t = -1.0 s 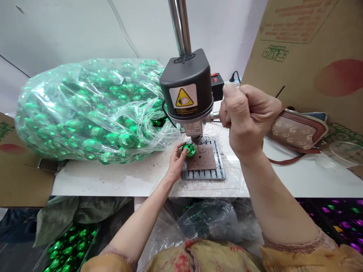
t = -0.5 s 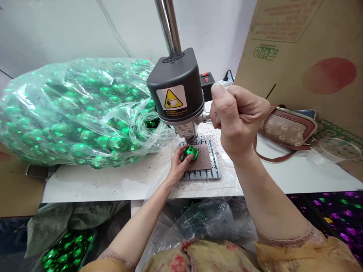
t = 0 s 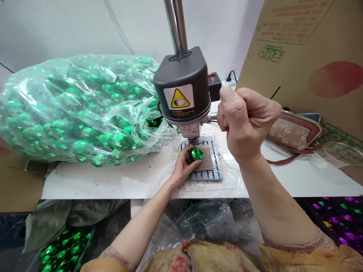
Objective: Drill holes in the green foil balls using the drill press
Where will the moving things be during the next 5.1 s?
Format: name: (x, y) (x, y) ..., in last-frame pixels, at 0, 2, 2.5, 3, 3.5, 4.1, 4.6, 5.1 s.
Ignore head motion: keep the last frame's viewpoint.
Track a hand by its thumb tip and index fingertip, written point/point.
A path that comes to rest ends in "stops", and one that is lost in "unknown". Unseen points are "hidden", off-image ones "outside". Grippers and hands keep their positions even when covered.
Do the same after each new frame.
green foil ball: hidden hidden hidden (159, 121) (177, 152) (186, 160) outside hidden
left hand: (202, 160)/(194, 147) (179, 194)/(192, 196) (162, 120)/(165, 117) (161, 127)/(165, 120) (172, 148)/(173, 141) (182, 161)/(183, 151) unknown
right hand: (223, 90)/(231, 126) (220, 80)/(228, 118) (222, 79)/(228, 118) (221, 84)/(227, 122) (222, 80)/(228, 120) (221, 78)/(227, 117) unknown

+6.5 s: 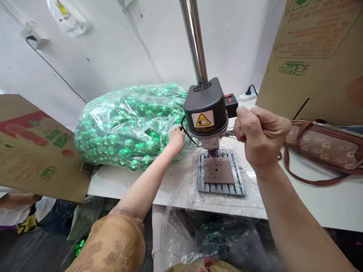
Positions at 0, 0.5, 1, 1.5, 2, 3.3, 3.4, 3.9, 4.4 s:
green foil ball: hidden (198, 164) (204, 161) (204, 162) (212, 162) (217, 166) stops
right hand: (238, 109)/(243, 137) (238, 109)/(246, 137) (236, 110)/(246, 137) (237, 111)/(250, 137) (238, 110)/(250, 138) (241, 133)/(257, 154) (241, 134)/(260, 155) (241, 142)/(258, 162) (238, 131)/(255, 154)

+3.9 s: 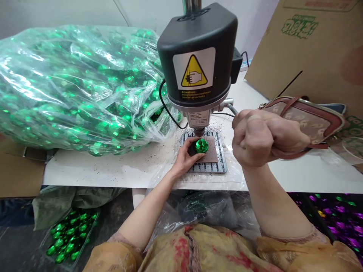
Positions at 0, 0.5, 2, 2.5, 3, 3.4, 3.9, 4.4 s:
drill press feed lever: (233, 110) (233, 108) (235, 101) stops
green foil ball: hidden hidden hidden (156, 110) (188, 141) (194, 143) (199, 145) (201, 146)
left hand: (206, 154)/(199, 139) (207, 153)/(199, 139) (165, 111)/(166, 104) (158, 120)/(164, 109) (190, 140)/(184, 135) (197, 143)/(191, 136) (204, 151)/(196, 139) (207, 153)/(198, 139)
right hand: (246, 119)/(257, 145) (246, 100)/(260, 136) (263, 51)/(258, 106) (266, 47)/(258, 109) (266, 49)/(259, 108) (265, 48)/(264, 107) (264, 47)/(266, 107) (268, 48)/(266, 108)

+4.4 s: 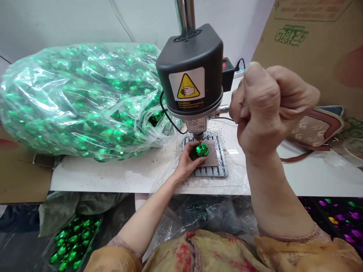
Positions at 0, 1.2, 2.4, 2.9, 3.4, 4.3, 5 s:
drill press feed lever: (227, 109) (227, 117) (227, 116) (228, 114) (230, 113) (226, 111) (226, 109)
green foil ball: (202, 150) (202, 150) (210, 212) hidden hidden hidden hidden
left hand: (208, 157)/(199, 144) (208, 157)/(199, 144) (221, 234)/(212, 206) (231, 264)/(245, 237) (242, 258)/(247, 268) (163, 113)/(166, 109) (173, 141)/(170, 132)
right hand: (248, 67)/(254, 116) (235, 126)/(251, 149) (263, 32)/(260, 96) (252, 44)/(254, 101) (242, 49)/(245, 103) (246, 58)/(245, 108) (249, 55)/(245, 105)

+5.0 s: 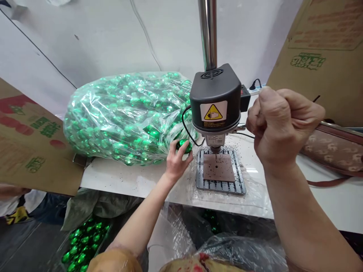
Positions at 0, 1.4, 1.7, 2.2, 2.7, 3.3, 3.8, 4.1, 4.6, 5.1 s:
green foil ball: (184, 147) (214, 159) (218, 162) (218, 162) (219, 162) (218, 162) (213, 175) (208, 223) hidden hidden
left hand: (191, 151)/(189, 143) (218, 164)/(212, 153) (221, 168)/(215, 155) (223, 169)/(216, 156) (223, 169)/(216, 156) (223, 169)/(215, 157) (220, 181)/(210, 170) (210, 237)/(214, 227) (182, 140)/(187, 135) (177, 146)/(184, 139)
right hand: (263, 90)/(261, 125) (266, 87)/(268, 125) (265, 87)/(268, 124) (262, 101)/(269, 136) (263, 131)/(270, 157) (252, 148)/(272, 167) (255, 81)/(267, 117) (259, 85)/(262, 120) (257, 90)/(261, 124) (259, 90)/(262, 123)

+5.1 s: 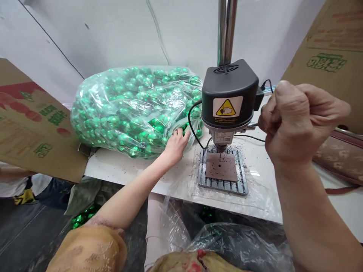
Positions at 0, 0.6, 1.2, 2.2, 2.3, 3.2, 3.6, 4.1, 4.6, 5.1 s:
drill press feed lever: (256, 125) (258, 126) (265, 126) (265, 125) (264, 124) (257, 128) (256, 130) (258, 130) stops
green foil ball: (183, 133) (205, 154) (213, 161) (220, 162) (221, 161) (221, 162) (222, 162) (222, 162) (209, 215) hidden
left hand: (181, 142)/(188, 136) (201, 148)/(203, 147) (215, 159)/(212, 153) (225, 168)/(217, 155) (226, 168)/(219, 154) (227, 167)/(219, 155) (227, 167)/(219, 155) (227, 167)/(218, 155) (213, 230)/(217, 221) (183, 132)/(189, 129)
right hand: (277, 87)/(277, 123) (280, 84)/(279, 121) (288, 80)/(282, 119) (281, 80)/(279, 121) (278, 80)/(280, 121) (274, 129)/(280, 157) (266, 142)/(279, 164) (265, 131)/(275, 159) (280, 95)/(279, 130) (277, 98)/(275, 133)

